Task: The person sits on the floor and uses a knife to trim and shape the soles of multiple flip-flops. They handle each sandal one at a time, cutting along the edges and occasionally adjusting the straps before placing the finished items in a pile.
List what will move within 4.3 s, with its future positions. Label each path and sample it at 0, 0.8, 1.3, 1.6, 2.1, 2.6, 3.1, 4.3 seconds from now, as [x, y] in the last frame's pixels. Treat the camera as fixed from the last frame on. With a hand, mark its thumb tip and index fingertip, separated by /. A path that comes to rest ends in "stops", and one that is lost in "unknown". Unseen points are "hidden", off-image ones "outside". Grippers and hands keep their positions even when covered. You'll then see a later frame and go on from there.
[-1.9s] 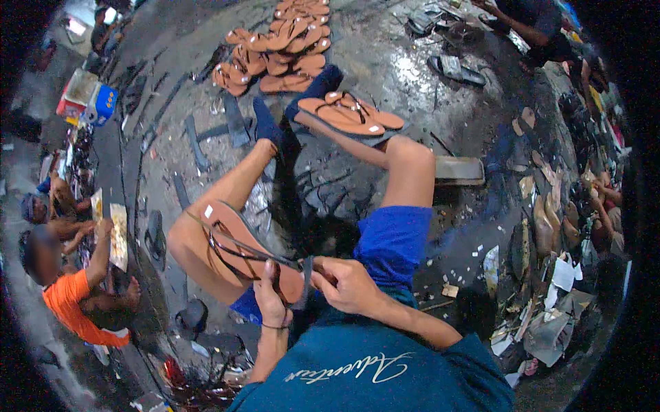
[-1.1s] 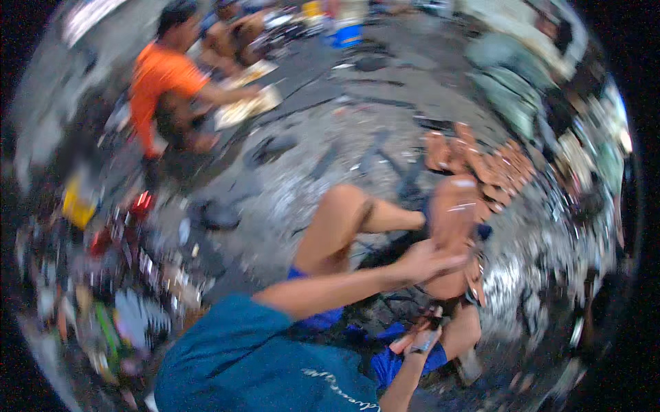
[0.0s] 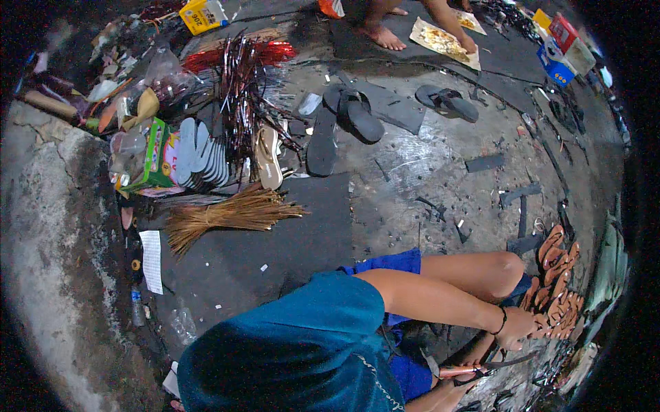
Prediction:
long knife with orange handle: [485, 367] [459, 390] [441, 385] [434, 377] [426, 358] [450, 349] [458, 336] [489, 308]
tan flip-flop with dark straps: [493, 354] [493, 354] [488, 355] [505, 327] [499, 332] [497, 332] [496, 327] [515, 317]
tan flip-flop with dark straps: [482, 366] [482, 366] [482, 369] [488, 352] [485, 357] [485, 357] [487, 353] hidden
left hand: [513, 347]/[527, 333] [499, 349]/[470, 354] [483, 356]/[477, 352] [508, 317]/[499, 324] [491, 332]/[484, 329] [486, 333]/[483, 329] [486, 327]/[484, 321] [478, 284]/[519, 267]
right hand: [470, 350]/[479, 347] [435, 377]/[443, 389] [424, 375]/[432, 380] [430, 369]/[430, 365] [425, 356]/[423, 357] [443, 347]/[435, 351] [459, 336]/[450, 335] [493, 312]/[487, 305]

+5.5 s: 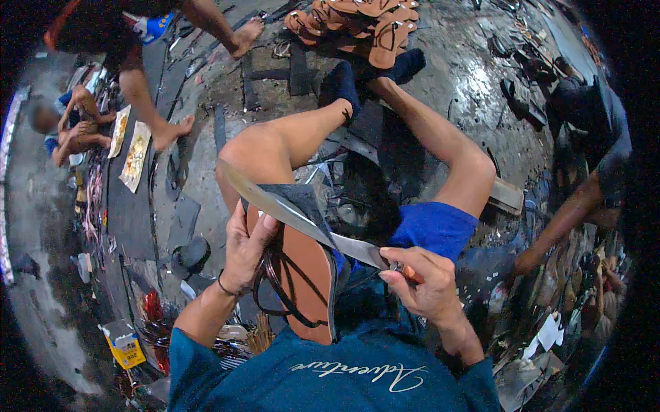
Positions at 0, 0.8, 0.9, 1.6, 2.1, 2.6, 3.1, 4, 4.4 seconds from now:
long knife with orange handle: [325, 235] [368, 172] [370, 181] [396, 133] [403, 208] [368, 263] [320, 259] [303, 123] [320, 148]
tan flip-flop with dark straps: [299, 273] [281, 213] [281, 210] [306, 200] [300, 184] [296, 223] [279, 238] [303, 247] [281, 251]
left hand: [274, 215]/[270, 192] [317, 297]/[334, 278] [300, 264]/[322, 248] [314, 216]/[322, 202] [289, 191]/[307, 179] [297, 236]/[299, 220] [275, 255]/[286, 243] [315, 279]/[306, 253] [250, 186]/[258, 176]
right hand: [382, 274]/[387, 252] [384, 209]/[378, 161] [385, 212]/[380, 165] [405, 189]/[404, 170] [416, 269]/[425, 250] [394, 294]/[398, 275] [366, 289]/[364, 272] [309, 167]/[314, 163] [364, 224]/[372, 196]

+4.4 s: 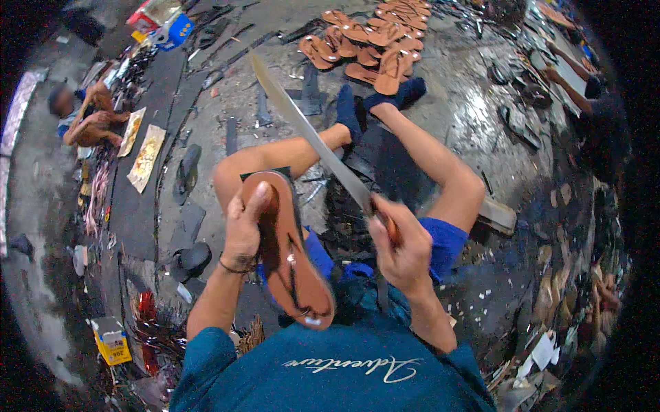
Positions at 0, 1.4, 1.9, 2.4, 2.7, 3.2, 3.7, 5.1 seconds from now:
long knife with orange handle: [330, 160] [451, 165] [375, 233] [341, 252] [327, 254] [330, 260] [286, 194] [506, 245]
tan flip-flop with dark straps: [287, 250] [283, 119] [292, 185] [280, 225] [275, 221] [282, 231] [283, 228] [391, 46]
left hand: [265, 188]/[272, 182] [302, 186]/[299, 166] [323, 187]/[334, 178] [312, 246]/[323, 235] [295, 236]/[316, 234] [291, 242]/[311, 237] [288, 241]/[306, 244] [390, 190]/[405, 170]
right hand: [364, 228]/[372, 204] [450, 214]/[450, 195] [401, 285]/[410, 270] [371, 294]/[379, 277] [370, 301]/[379, 282] [361, 292]/[366, 275] [322, 226]/[327, 213] [496, 253]/[505, 248]

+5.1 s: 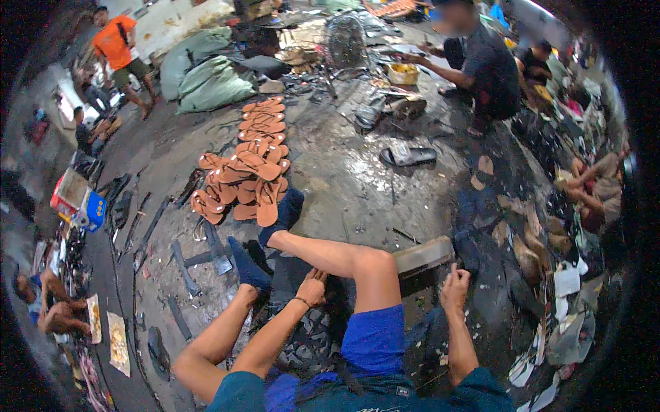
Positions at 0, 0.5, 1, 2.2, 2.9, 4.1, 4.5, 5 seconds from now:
long knife with orange handle: [453, 264] [433, 341] [337, 286] [269, 296] [234, 303] [298, 358] [261, 287] [363, 275]
tan flip-flop with dark straps: hidden hidden [291, 351] [277, 360] [201, 379] [206, 371] [230, 357] [265, 331]
dark rubber sheet: [301, 283] [299, 309] [314, 370] [283, 354] [173, 369] [202, 392] [187, 333] [287, 303]
left hand: [322, 297]/[324, 274] [320, 304]/[323, 297] [302, 373]/[296, 367] [304, 367]/[282, 353] [248, 386]/[230, 379] [258, 393]/[237, 381] [274, 380]/[253, 366] [312, 349]/[300, 344]
right hand: [449, 277]/[454, 266] [436, 315]/[436, 309] [350, 306]/[339, 301] [311, 341]/[300, 325] [293, 351]/[287, 338] [283, 363]/[282, 354] [302, 344]/[302, 338] [340, 341]/[347, 336]

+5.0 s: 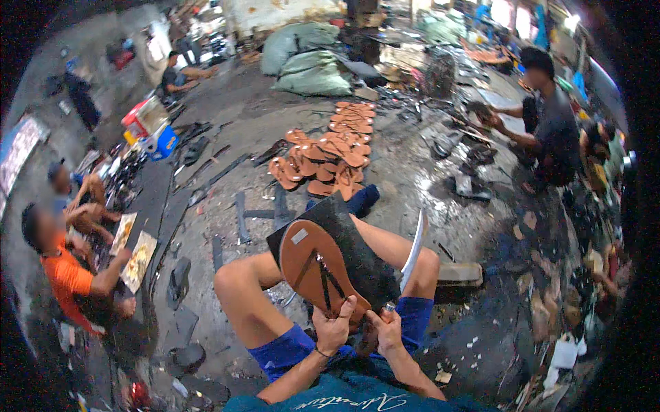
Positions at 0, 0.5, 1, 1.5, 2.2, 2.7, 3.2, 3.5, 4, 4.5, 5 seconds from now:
long knife with orange handle: [409, 263] [390, 263] [450, 274] [477, 290] [429, 296] [431, 308] [355, 301] [353, 312] [336, 330] [280, 276] [318, 252]
tan flip-flop with dark straps: [320, 273] [295, 264] [330, 282] [367, 308] [370, 308] [343, 279] [294, 256] [292, 270] [285, 291] [282, 286] [293, 306]
dark rubber sheet: [356, 247] [328, 242] [365, 283] [391, 324] [396, 321] [379, 277] [328, 238] [325, 250] [319, 278] [316, 273] [347, 255]
left hand: [352, 301]/[343, 296] [330, 292]/[326, 285] [326, 307]/[326, 297] [363, 339]/[360, 326] [372, 337]/[367, 328] [349, 301]/[345, 296] [298, 258]/[310, 256] [297, 271]/[307, 266] [292, 301]/[299, 298] [284, 296]/[296, 297] [296, 322]/[298, 319]
right hand: [368, 314]/[376, 313] [374, 297]/[378, 294] [438, 280]/[435, 282] [464, 309]/[467, 310] [425, 313]/[432, 304] [433, 318]/[439, 312] [382, 342]/[389, 327] [379, 350]/[386, 335] [349, 341]/[353, 331] [328, 316]/[331, 315] [310, 235]/[307, 240]

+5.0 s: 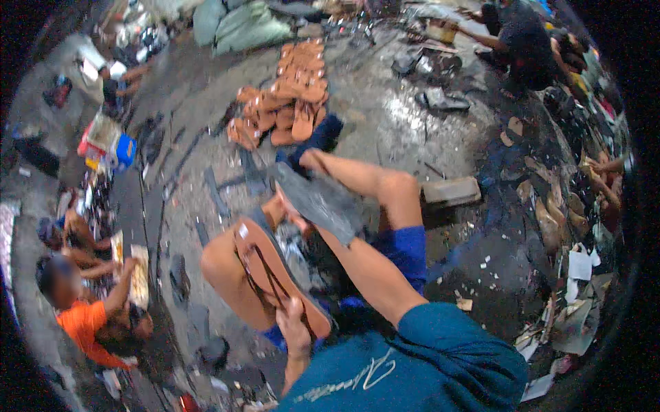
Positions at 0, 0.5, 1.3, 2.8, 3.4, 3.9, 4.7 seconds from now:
long knife with orange handle: [289, 209] [287, 198] [282, 289] [337, 265] [290, 271] [300, 245] [308, 305]
tan flip-flop with dark straps: [278, 278] [289, 297] [289, 330] [265, 250] [270, 287] [317, 299] [290, 335]
left hand: [287, 295]/[289, 289] [233, 257]/[230, 250] [246, 287]/[241, 276] [280, 251]/[286, 241] [300, 306]/[292, 291] [335, 345]/[324, 314] [250, 297]/[261, 287]
right hand: [273, 195]/[273, 200] [316, 243]/[311, 227] [340, 302]/[335, 284] [378, 293]/[379, 278] [334, 290]/[331, 277] [323, 293]/[327, 279] [362, 313]/[361, 296]

